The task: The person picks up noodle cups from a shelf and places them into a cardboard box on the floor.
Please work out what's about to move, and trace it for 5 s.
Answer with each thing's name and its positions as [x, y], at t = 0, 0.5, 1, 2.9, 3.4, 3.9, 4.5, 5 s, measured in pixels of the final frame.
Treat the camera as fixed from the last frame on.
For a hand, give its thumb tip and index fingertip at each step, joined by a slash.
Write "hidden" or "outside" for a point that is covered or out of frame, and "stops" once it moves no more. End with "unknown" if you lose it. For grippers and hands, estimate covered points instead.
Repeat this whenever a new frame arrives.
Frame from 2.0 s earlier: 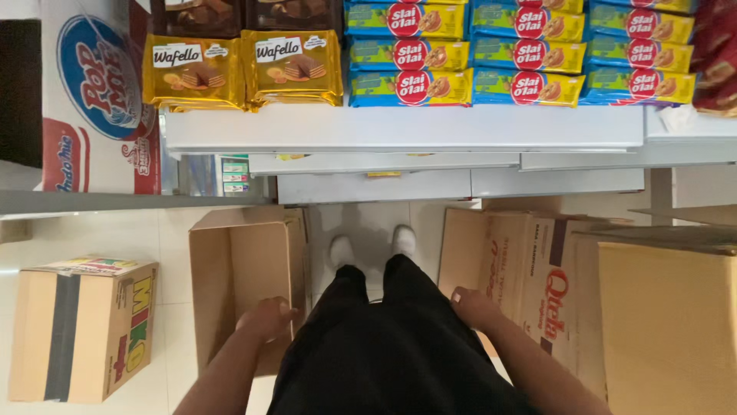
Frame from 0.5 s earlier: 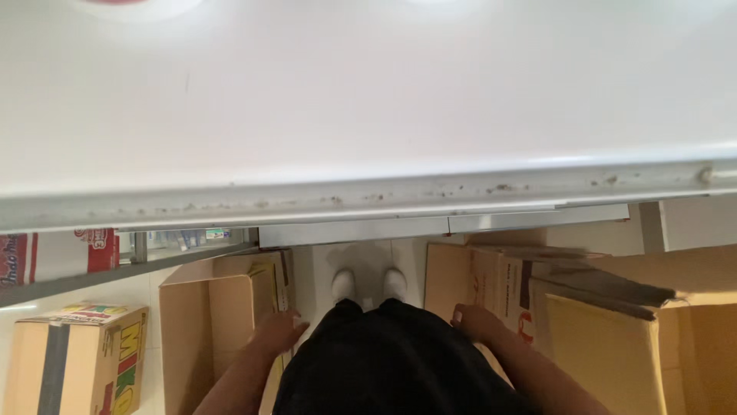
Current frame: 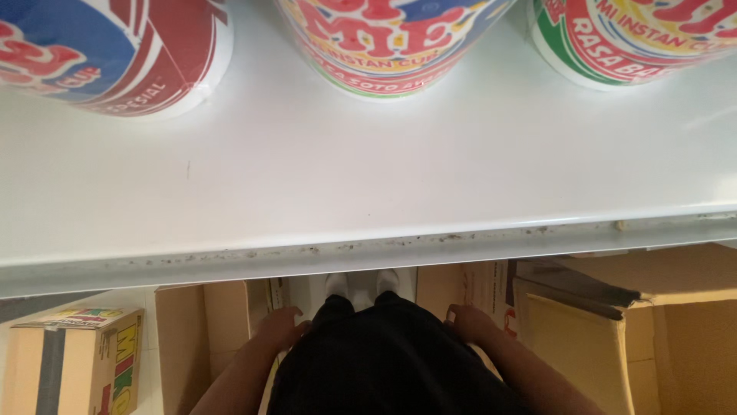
left hand: [311, 323]/[301, 313] [319, 333]/[312, 330] [337, 249]/[350, 254] unknown
right hand: [445, 322]/[450, 323] [436, 327]/[440, 328] [443, 252]/[430, 246] unknown

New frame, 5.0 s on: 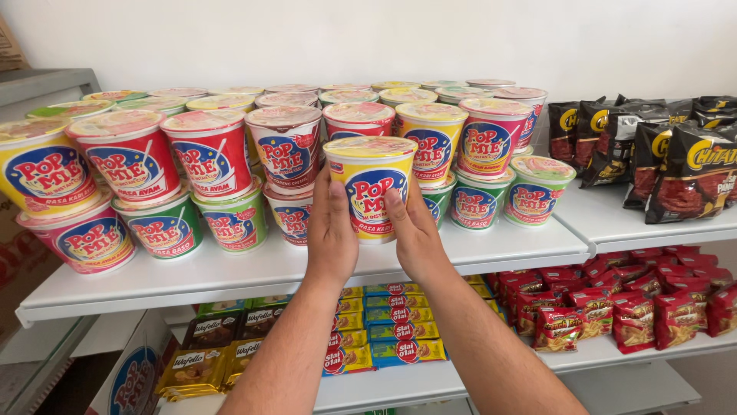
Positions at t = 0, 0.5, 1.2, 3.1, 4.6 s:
yellow Pop Mie noodle cup: [371, 187] [374, 201] [720, 389] outside outside
left hand: [328, 178]/[337, 152] [327, 199]/[340, 166] outside outside outside
right hand: [391, 185]/[383, 157] [386, 206]/[388, 170] outside outside outside

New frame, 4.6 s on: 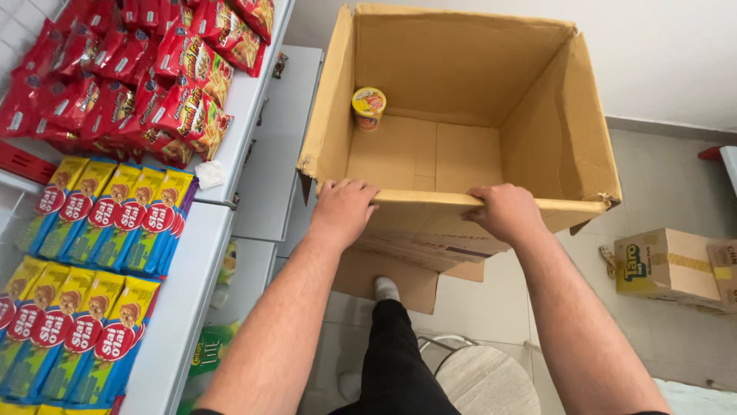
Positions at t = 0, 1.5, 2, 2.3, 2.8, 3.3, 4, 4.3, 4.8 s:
large open cardboard box: [455, 144] [222, 141] stops
right hand: [466, 218]/[470, 199] outside unknown

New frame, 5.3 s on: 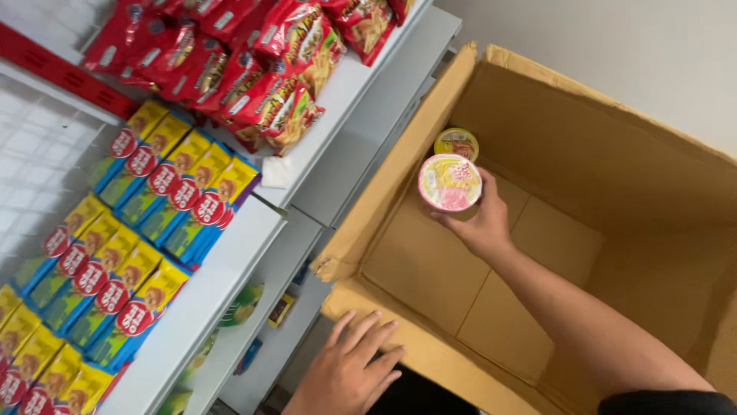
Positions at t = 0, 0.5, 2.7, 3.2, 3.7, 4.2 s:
left hand: [399, 369]/[400, 351] [406, 339]/[413, 337] unknown
right hand: [434, 215]/[472, 170] [423, 210]/[455, 183] unknown

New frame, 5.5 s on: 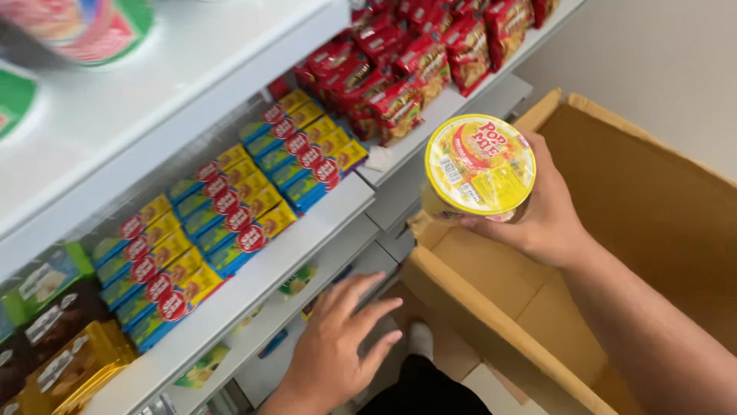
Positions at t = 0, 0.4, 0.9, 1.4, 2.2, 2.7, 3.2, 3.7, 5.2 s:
yellow Pop Mie noodle cup: [477, 171] [488, 222] [469, 236] [467, 238] [464, 229] stops
left hand: [397, 331]/[398, 301] [458, 318]/[464, 300] [459, 299]/[465, 297] [455, 296]/[464, 296] [391, 320]/[398, 308] unknown
right hand: [464, 225]/[497, 138] [478, 248]/[503, 207] [465, 253]/[483, 226] [465, 255]/[480, 228] [495, 204]/[528, 187] outside unknown

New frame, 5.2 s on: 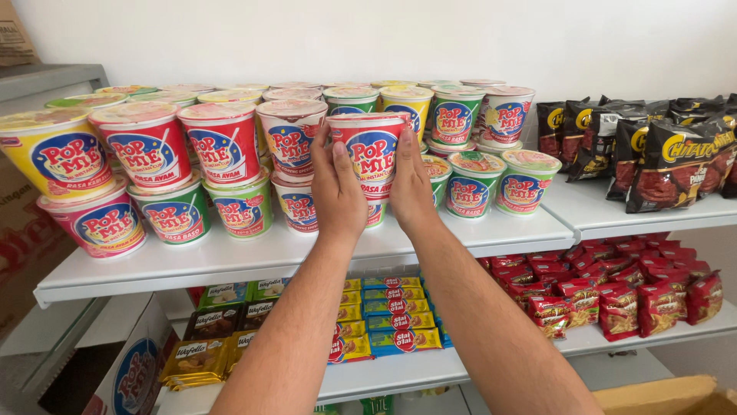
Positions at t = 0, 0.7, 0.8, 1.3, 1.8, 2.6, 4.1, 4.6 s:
red Pop Mie noodle cup: [367, 152] [545, 292] [583, 326] outside outside outside hidden hidden
left hand: [329, 143]/[325, 125] [516, 332]/[491, 280] [541, 374]/[529, 329] outside outside outside unknown
right hand: [408, 126]/[404, 122] [542, 338]/[558, 272] [577, 370]/[598, 308] outside outside outside [412, 204]/[429, 161] [277, 158]/[322, 116]

